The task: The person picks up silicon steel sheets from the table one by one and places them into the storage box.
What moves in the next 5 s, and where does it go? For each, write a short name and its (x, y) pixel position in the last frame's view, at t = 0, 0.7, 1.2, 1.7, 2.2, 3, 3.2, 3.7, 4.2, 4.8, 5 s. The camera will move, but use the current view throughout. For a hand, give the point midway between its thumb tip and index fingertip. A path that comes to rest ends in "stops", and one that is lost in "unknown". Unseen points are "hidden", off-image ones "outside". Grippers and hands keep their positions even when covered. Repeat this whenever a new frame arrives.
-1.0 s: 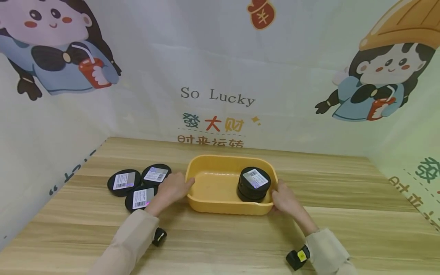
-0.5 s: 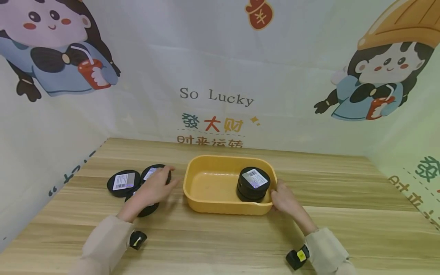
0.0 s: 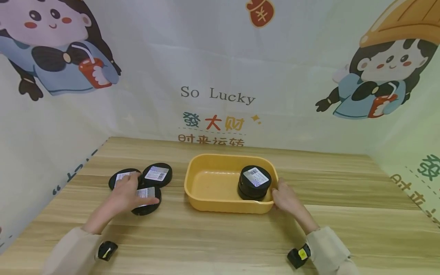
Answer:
black round disc with label: (145, 199) (145, 199) (145, 199) (145, 198) (146, 192) (169, 171) (180, 170) (202, 167) (215, 171) (214, 177) (214, 179)
left hand: (149, 183) (141, 199) (144, 198) (142, 199) (144, 191) (167, 170) (177, 168) (198, 166) (210, 169) (210, 177) (210, 179)

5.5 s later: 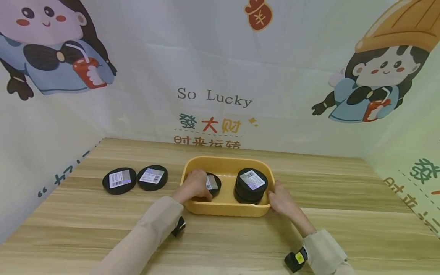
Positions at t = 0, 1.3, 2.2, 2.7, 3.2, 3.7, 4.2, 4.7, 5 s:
left hand: (204, 188) (206, 182) (173, 158) (147, 161) (131, 167) (122, 181) (118, 186) (120, 185) (120, 182)

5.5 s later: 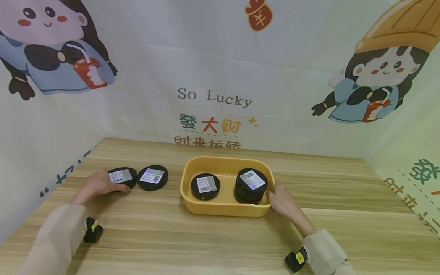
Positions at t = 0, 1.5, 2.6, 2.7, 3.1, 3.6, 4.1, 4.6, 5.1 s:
black round disc with label: (120, 178) (135, 158) (169, 161) (173, 161) (189, 164) (201, 169) (206, 172) (207, 176) (208, 178)
left hand: (122, 182) (135, 159) (167, 160) (171, 161) (186, 162) (196, 166) (201, 171) (204, 173) (203, 175)

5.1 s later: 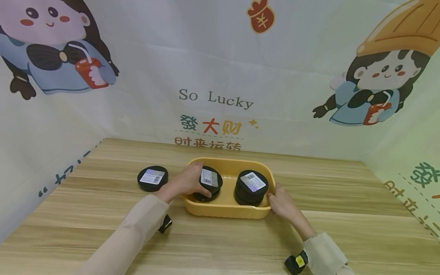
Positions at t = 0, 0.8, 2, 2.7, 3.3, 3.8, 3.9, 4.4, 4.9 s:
left hand: (204, 176) (203, 183) (203, 181) (187, 163) (164, 162) (149, 171) (148, 175) (148, 186) (151, 182)

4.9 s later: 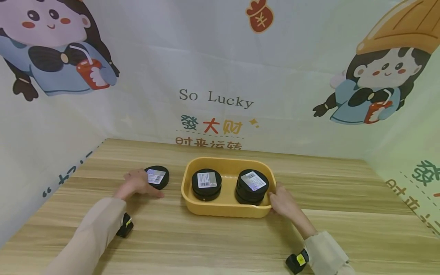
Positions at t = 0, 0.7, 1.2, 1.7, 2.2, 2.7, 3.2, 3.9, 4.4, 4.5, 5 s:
black round disc with label: (155, 178) (154, 178) (154, 175) (156, 163) (159, 156) (171, 160) (186, 162) (201, 168) (204, 173) stops
left hand: (152, 182) (152, 181) (152, 177) (152, 162) (157, 156) (170, 159) (183, 161) (196, 165) (199, 170) stops

